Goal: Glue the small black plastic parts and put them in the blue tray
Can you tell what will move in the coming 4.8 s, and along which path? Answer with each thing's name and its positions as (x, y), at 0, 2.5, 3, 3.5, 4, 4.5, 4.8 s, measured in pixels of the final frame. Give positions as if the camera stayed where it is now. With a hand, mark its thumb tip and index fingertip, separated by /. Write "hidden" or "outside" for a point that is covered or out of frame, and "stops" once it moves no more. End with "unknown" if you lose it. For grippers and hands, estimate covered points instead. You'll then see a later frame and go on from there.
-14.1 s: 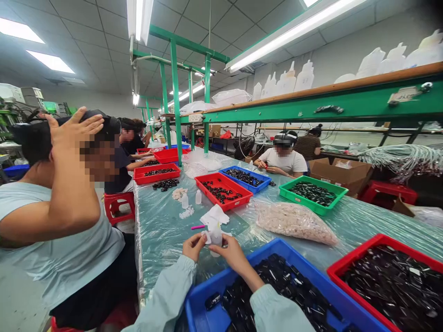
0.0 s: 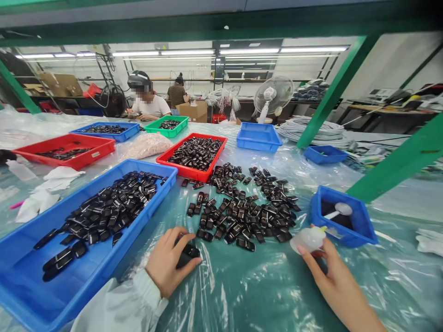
translucent glue bottle with yellow nozzle: (309, 240) hidden hidden (280, 281) (281, 251) stops
small black plastic part: (190, 251) (205, 279) (206, 283) (205, 286) (206, 283) (208, 287) (209, 290)
left hand: (197, 254)/(196, 237) (213, 282)/(216, 280) (211, 290)/(217, 272) (217, 296)/(214, 277) (217, 291)/(217, 280) (220, 295)/(219, 284) (222, 299)/(220, 285)

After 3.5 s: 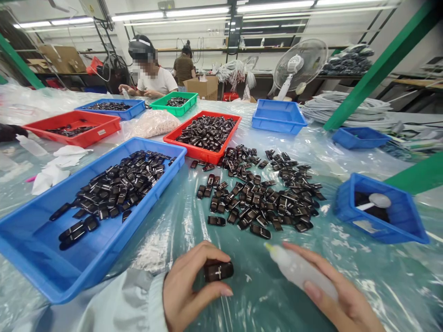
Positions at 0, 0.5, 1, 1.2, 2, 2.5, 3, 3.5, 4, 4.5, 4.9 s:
translucent glue bottle with yellow nozzle: (303, 272) (305, 241) (305, 241) (305, 241) (305, 241) (305, 241) (305, 241) (303, 238) (289, 249) (279, 263) (287, 274)
small black plastic part: (219, 271) (218, 267) (221, 272) (222, 274) (228, 290) (234, 313) (217, 251) (206, 210) stops
small black plastic part: (217, 220) (217, 220) (217, 220) (217, 220) (217, 220) (217, 220) (217, 220) (217, 226) (222, 255) (215, 257) (214, 250)
left hand: (232, 283)/(228, 262) (230, 276)/(230, 264) (234, 281)/(233, 269) (235, 284)/(233, 270) (241, 306)/(236, 288) outside/(241, 306) (200, 234)/(206, 219) (216, 227)/(222, 222) (221, 252)/(225, 260) (232, 264)/(219, 268) (224, 255)/(229, 247)
right hand: (297, 270)/(285, 244) (312, 260)/(322, 256) (253, 271)/(242, 276) (243, 281)/(247, 286) (245, 298)/(247, 297) (244, 313)/(238, 306) (361, 250)/(370, 237) (289, 238)/(289, 224) (278, 250)/(282, 238) (272, 264)/(268, 246) (281, 266)/(266, 259)

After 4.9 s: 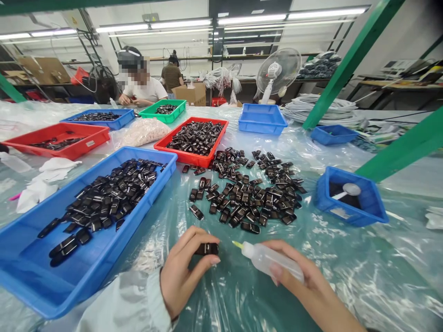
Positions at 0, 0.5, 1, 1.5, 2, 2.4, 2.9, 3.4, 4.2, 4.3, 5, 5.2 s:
translucent glue bottle with yellow nozzle: (273, 263) (272, 274) (271, 276) (273, 278) (273, 278) (274, 278) (276, 272) (276, 273) (277, 272) (277, 271) (278, 234) (277, 233)
small black plastic part: (207, 249) (208, 255) (211, 259) (217, 274) (217, 276) (217, 274) (219, 258) (219, 260) (219, 261) (218, 259) (203, 238) (202, 237)
left hand: (216, 252)/(220, 245) (214, 257)/(221, 246) (217, 265)/(225, 252) (233, 295)/(231, 262) (232, 298)/(231, 264) (231, 293)/(230, 257) (213, 264)/(232, 251) (215, 264)/(227, 250) (216, 267)/(227, 253) (214, 264)/(225, 251) (204, 241)/(210, 231) (204, 242)/(210, 231)
right hand: (267, 256)/(255, 252) (267, 265)/(255, 268) (264, 270)/(254, 271) (275, 271)/(262, 267) (273, 269)/(261, 270) (272, 271)/(260, 269) (271, 265)/(263, 260) (275, 263)/(264, 259) (275, 264)/(264, 260) (276, 262)/(264, 259) (273, 239)/(280, 226) (280, 257)/(286, 249)

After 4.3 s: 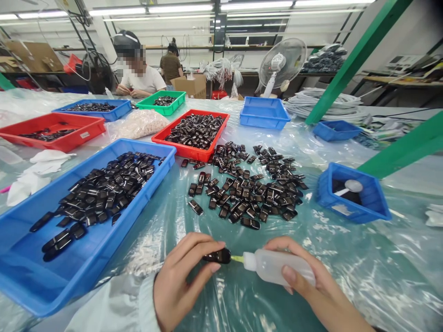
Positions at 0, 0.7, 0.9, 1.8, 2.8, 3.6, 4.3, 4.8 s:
translucent glue bottle with yellow nozzle: (279, 268) (280, 230) (279, 229) (279, 229) (279, 229) (279, 233) (278, 260) (273, 274)
small black plastic part: (196, 207) (196, 207) (196, 207) (196, 207) (196, 207) (193, 237) (202, 235) (209, 246)
small black plastic part: (218, 255) (202, 233) (202, 233) (211, 248) hidden hidden hidden hidden
left hand: (214, 260)/(225, 247) (203, 237)/(210, 227) (203, 238)/(209, 226) (209, 251)/(218, 240) (157, 212)/(150, 176) (203, 230)/(199, 245) (207, 239)/(213, 229) (211, 251)/(221, 238)
right hand: (279, 259)/(265, 255) (274, 235)/(281, 222) (281, 254)/(288, 246) (228, 255)/(231, 259) (264, 257)/(260, 263) (269, 237)/(270, 227) (276, 259)/(264, 241) (268, 273)/(256, 255)

